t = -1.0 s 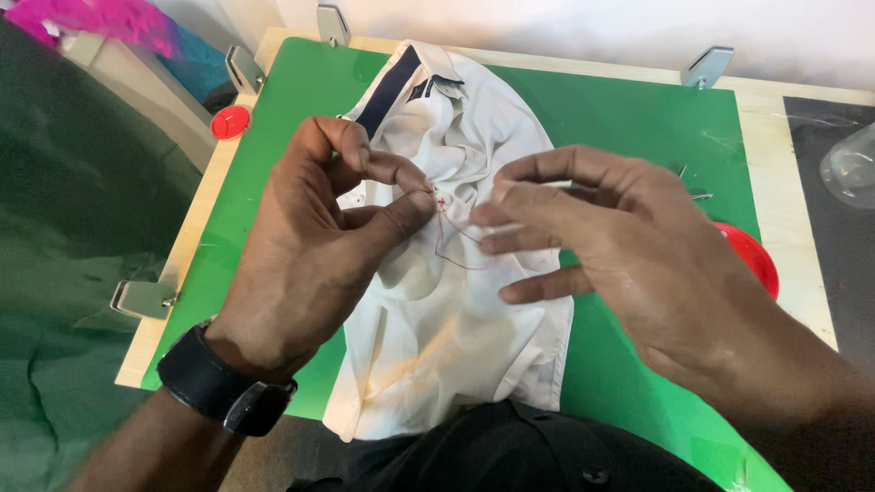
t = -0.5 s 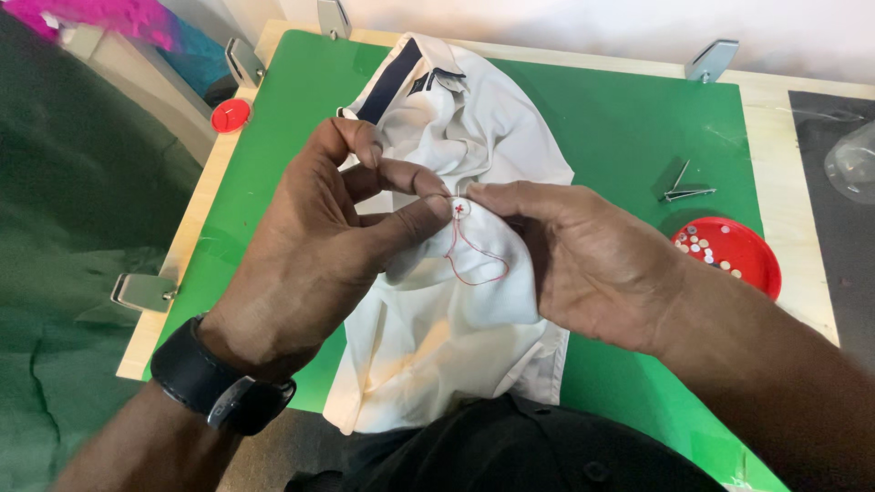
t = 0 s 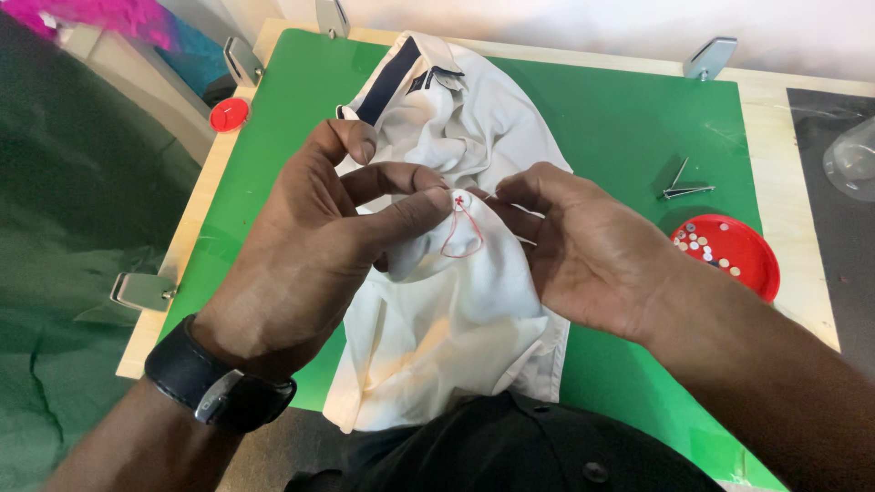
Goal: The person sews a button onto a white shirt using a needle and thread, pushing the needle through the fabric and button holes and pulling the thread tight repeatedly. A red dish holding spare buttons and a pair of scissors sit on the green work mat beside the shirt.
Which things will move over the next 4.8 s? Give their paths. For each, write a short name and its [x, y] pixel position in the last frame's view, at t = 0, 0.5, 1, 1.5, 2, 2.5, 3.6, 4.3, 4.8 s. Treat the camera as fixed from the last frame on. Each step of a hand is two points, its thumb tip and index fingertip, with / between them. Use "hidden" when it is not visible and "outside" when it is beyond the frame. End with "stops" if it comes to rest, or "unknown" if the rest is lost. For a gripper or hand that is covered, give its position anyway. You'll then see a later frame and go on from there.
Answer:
sewing needle with red thread: [500, 205] [527, 205] [530, 190] [512, 172] [474, 219] hidden [472, 227] hidden hidden
small white button: [461, 201] [459, 199] [469, 209] [465, 202] [473, 234] [467, 242] [471, 239] [471, 233] [472, 226]
left hand: [434, 203]/[383, 159] [431, 203]/[388, 157] [444, 210]/[404, 163] [435, 207]/[403, 166] [453, 232]/[416, 173] [448, 241]/[408, 185] [447, 229]/[412, 175] [443, 219]/[405, 175] [453, 210]/[412, 168]
right hand: [514, 181]/[498, 202] [534, 180]/[543, 193] [533, 177]/[549, 196] [532, 165]/[510, 173] [490, 229]/[462, 231] [512, 214]/[483, 226] [500, 243]/[465, 242] [512, 237]/[479, 234] [507, 227]/[468, 201]

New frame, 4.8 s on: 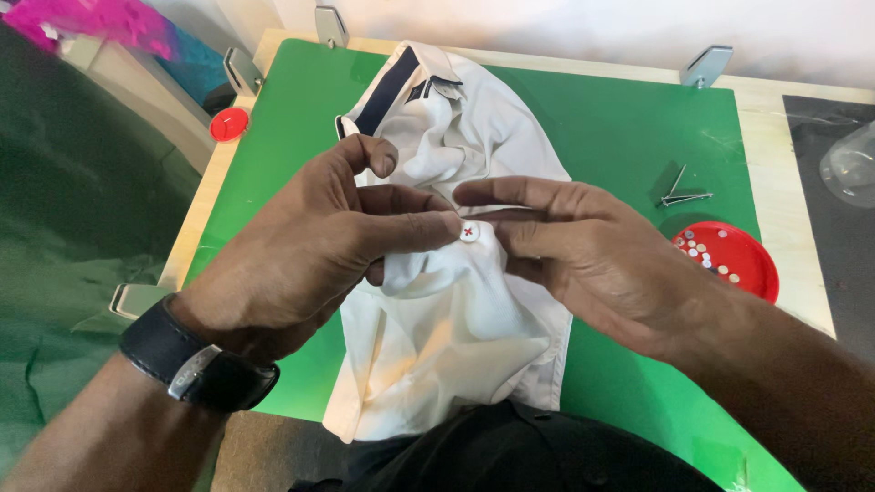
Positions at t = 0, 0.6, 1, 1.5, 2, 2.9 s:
sewing needle with red thread: hidden [463, 217] [514, 165] [475, 215] [482, 208] [460, 228]
small white button: [469, 231] [464, 227] [461, 224] [437, 209] [441, 209] [454, 202]
left hand: [451, 216]/[410, 175] [448, 224]/[414, 170] [435, 222]/[397, 180] [417, 201]/[386, 172] [425, 199]/[386, 175] [431, 202]/[390, 170]
right hand: [504, 233]/[466, 207] [469, 240]/[467, 217] [560, 131]/[510, 152] [512, 198]/[496, 254] [527, 198]/[475, 243] [491, 231]/[493, 230]

